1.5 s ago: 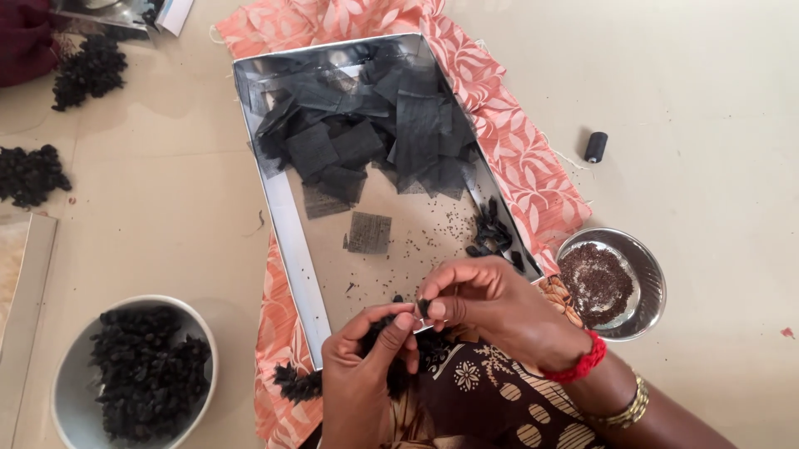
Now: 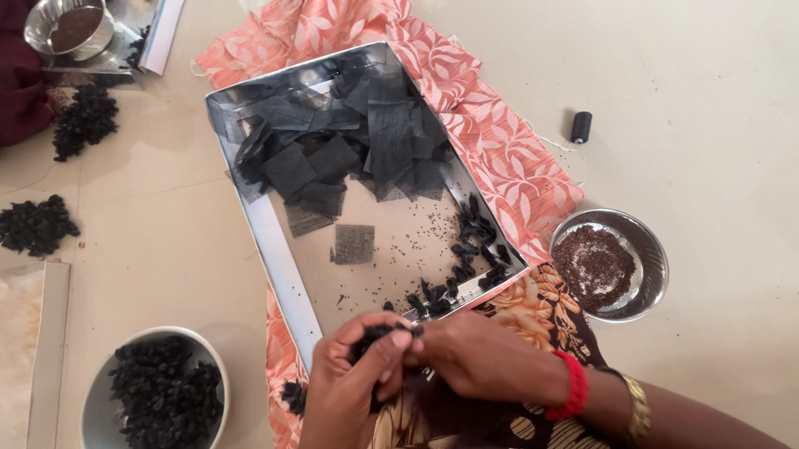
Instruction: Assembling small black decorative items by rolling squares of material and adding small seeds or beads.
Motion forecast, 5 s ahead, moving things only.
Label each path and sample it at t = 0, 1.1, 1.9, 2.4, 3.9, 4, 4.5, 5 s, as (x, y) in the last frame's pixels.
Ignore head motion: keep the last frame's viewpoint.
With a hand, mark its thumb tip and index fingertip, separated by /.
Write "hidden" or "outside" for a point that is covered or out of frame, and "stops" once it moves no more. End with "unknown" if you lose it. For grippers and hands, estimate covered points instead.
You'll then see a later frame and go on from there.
black fabric bud garland: (375, 343) (370, 345) (369, 344) (376, 350) (352, 363) (356, 361) (422, 408) (355, 353)
small rolled black fabric bud: (388, 308) (388, 308) (388, 308) (388, 308) (388, 308) (388, 308) (379, 319) (372, 299)
left hand: (398, 338)/(407, 327) (387, 335)/(392, 329) (388, 329)/(396, 320) (407, 338)/(414, 329) (395, 360)/(384, 353) (394, 346)/(389, 343) (450, 416)/(451, 408) (376, 333)/(386, 336)
right hand: (423, 362)/(410, 362) (447, 287)/(437, 297) (458, 325)/(417, 320) (496, 296)/(462, 270) (597, 301)/(589, 295) (607, 313)/(596, 305) (431, 322)/(384, 316) (390, 296)/(382, 295)

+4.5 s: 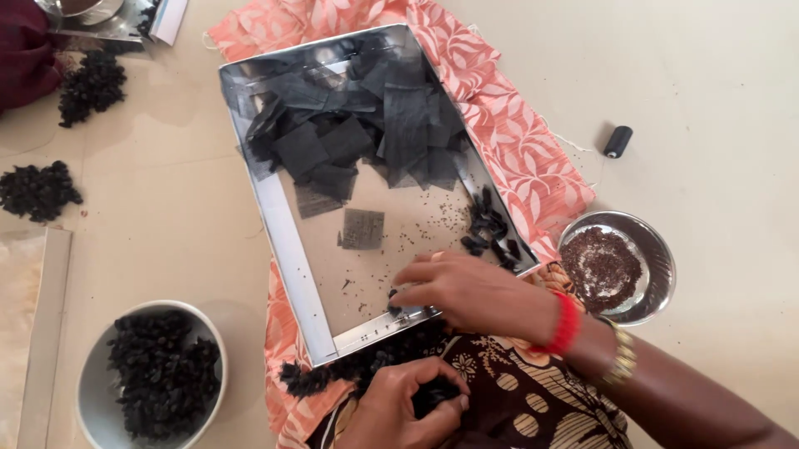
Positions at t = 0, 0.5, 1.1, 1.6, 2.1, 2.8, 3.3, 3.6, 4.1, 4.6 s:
black fabric bud garland: (431, 395) (367, 337) (369, 328) (361, 326) (372, 329) (378, 328) (382, 326) (379, 325) (385, 327) (373, 321)
small rolled black fabric bud: (395, 303) (390, 283) (396, 295) (390, 301) (406, 310) hidden hidden hidden hidden hidden
left hand: (458, 404)/(460, 396) (389, 318)/(397, 322) (398, 308)/(398, 298) (391, 311)/(392, 309) (404, 319)/(404, 316) (404, 319)/(407, 313) (409, 320)/(412, 321) (407, 316)/(411, 306) (407, 318)/(406, 312) (390, 303)/(398, 298)
right hand: (443, 311)/(396, 302) (405, 282)/(396, 281) (413, 295)/(405, 293) (420, 331)/(403, 300) (427, 314)/(421, 316) (448, 277)/(440, 284) (457, 276)/(448, 292) (442, 354)/(429, 356) (472, 348)/(469, 357) (444, 312)/(410, 277)

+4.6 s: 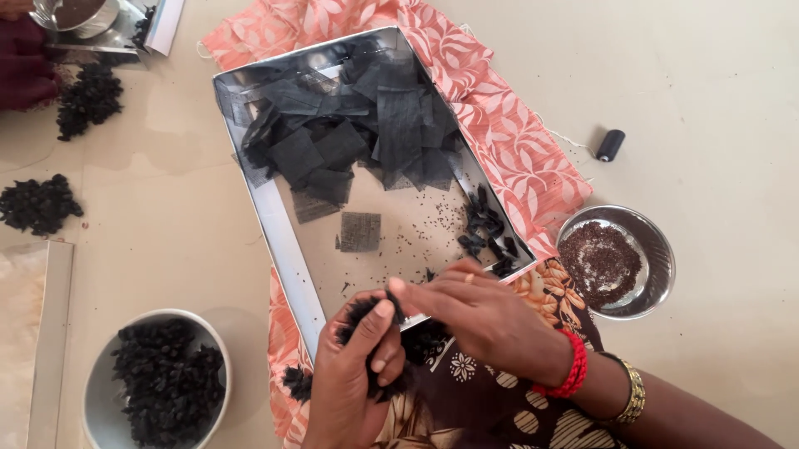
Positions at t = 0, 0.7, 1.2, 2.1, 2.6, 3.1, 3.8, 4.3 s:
black fabric bud garland: (365, 324) (377, 338) (366, 338) (346, 337) (388, 363) (417, 390) (366, 325) (361, 318)
small rolled black fabric bud: (414, 294) (414, 294) (414, 294) (414, 294) (414, 294) (406, 290) (395, 285) (385, 294)
left hand: (381, 306)/(390, 301) (400, 322)/(411, 320) (394, 326)/(397, 321) (363, 327)/(374, 322) (418, 361)/(420, 361) (447, 392)/(451, 384) (395, 301)/(402, 293) (388, 305)/(385, 303)
right hand: (436, 313)/(398, 280) (556, 254)/(513, 245) (489, 315)/(459, 303) (578, 270)/(556, 262) (591, 278)/(557, 268) (430, 302)/(406, 301) (414, 292)/(405, 285) (420, 309)/(397, 280)

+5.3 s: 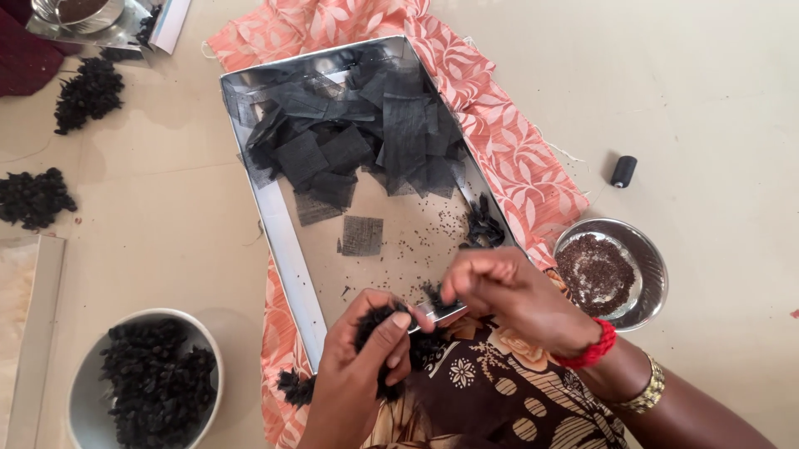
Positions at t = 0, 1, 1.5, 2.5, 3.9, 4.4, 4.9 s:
black fabric bud garland: (377, 328) (375, 344) (365, 332) (384, 345) (372, 347) (368, 342) (377, 349)
black thread spool: (623, 171) (623, 171) (623, 171) (623, 171) (629, 189) stops
left hand: (401, 315)/(406, 319) (410, 329)/(412, 320) (394, 320)/(398, 310) (415, 332)/(417, 331) (390, 333)/(391, 327) (390, 331)/(393, 327) (414, 334)/(399, 328)
right hand: (462, 288)/(459, 299) (516, 275)/(500, 284) (471, 427)/(451, 437) (512, 296)/(491, 287) (586, 299)/(572, 290) (631, 302)/(605, 290) (460, 374)/(436, 355)

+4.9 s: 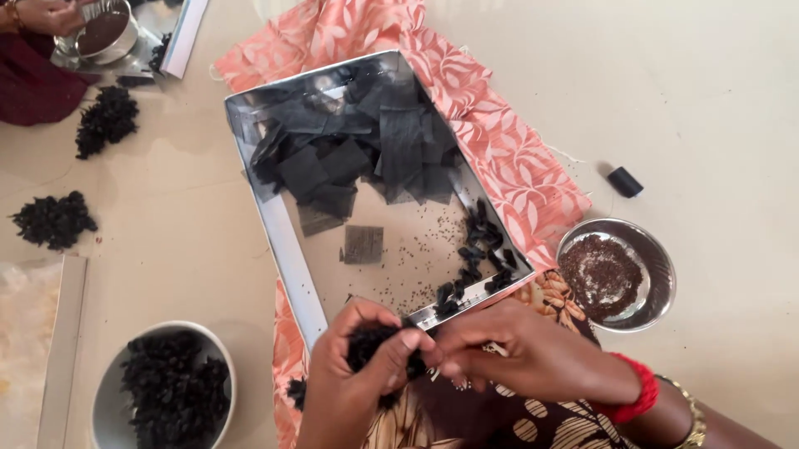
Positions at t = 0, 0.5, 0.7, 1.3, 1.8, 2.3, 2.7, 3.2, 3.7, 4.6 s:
black fabric bud garland: (373, 349) (389, 349) (374, 339) (343, 350) (418, 416) (426, 375) (383, 322) (387, 311) (379, 307) (371, 310)
small rolled black fabric bud: hidden hidden hidden (432, 292) (432, 292) (437, 288) (429, 263) (415, 269) (408, 268) (391, 276)
left hand: (409, 333)/(395, 329) (419, 337)/(421, 329) (394, 322)/(397, 319) (384, 346)/(376, 340) (456, 424)/(446, 413) (456, 371)/(457, 369) (406, 305)/(414, 302) (417, 293)/(419, 284) (410, 289)/(414, 286) (402, 295)/(400, 298)
right hand: (456, 372)/(432, 354) (439, 315)/(412, 284) (455, 337)/(397, 297) (600, 292)/(588, 280) (630, 285)/(592, 275) (453, 292)/(431, 285) (442, 278)/(428, 267) (435, 290)/(427, 281) (432, 276)/(424, 268) (422, 300)/(408, 278)

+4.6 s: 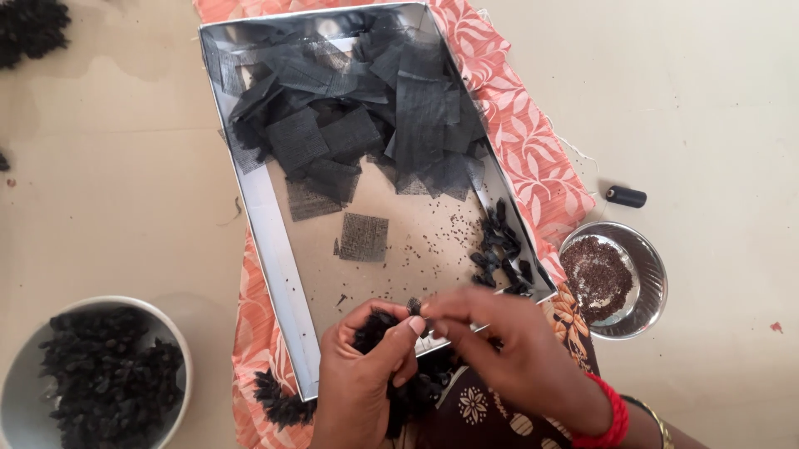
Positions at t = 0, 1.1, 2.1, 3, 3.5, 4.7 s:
black fabric bud garland: (377, 335) (425, 360) (420, 359) (416, 367) (403, 355) (410, 366)
small rolled black fabric bud: (415, 307) (469, 351) (471, 356) (453, 339) (444, 329) hidden
black thread spool: (625, 196) (625, 196) (625, 196) (625, 196) (642, 203) (699, 227)
left hand: (415, 320)/(410, 322) (456, 353)/(461, 347) (442, 352)/(449, 342) (451, 353)/(446, 345) (424, 330)/(437, 322) (438, 350)/(441, 343)
right hand: (442, 331)/(428, 305) (478, 294)/(463, 293) (466, 363)/(452, 364) (492, 304)/(479, 254) (482, 380)/(446, 366) (505, 306)/(484, 295)

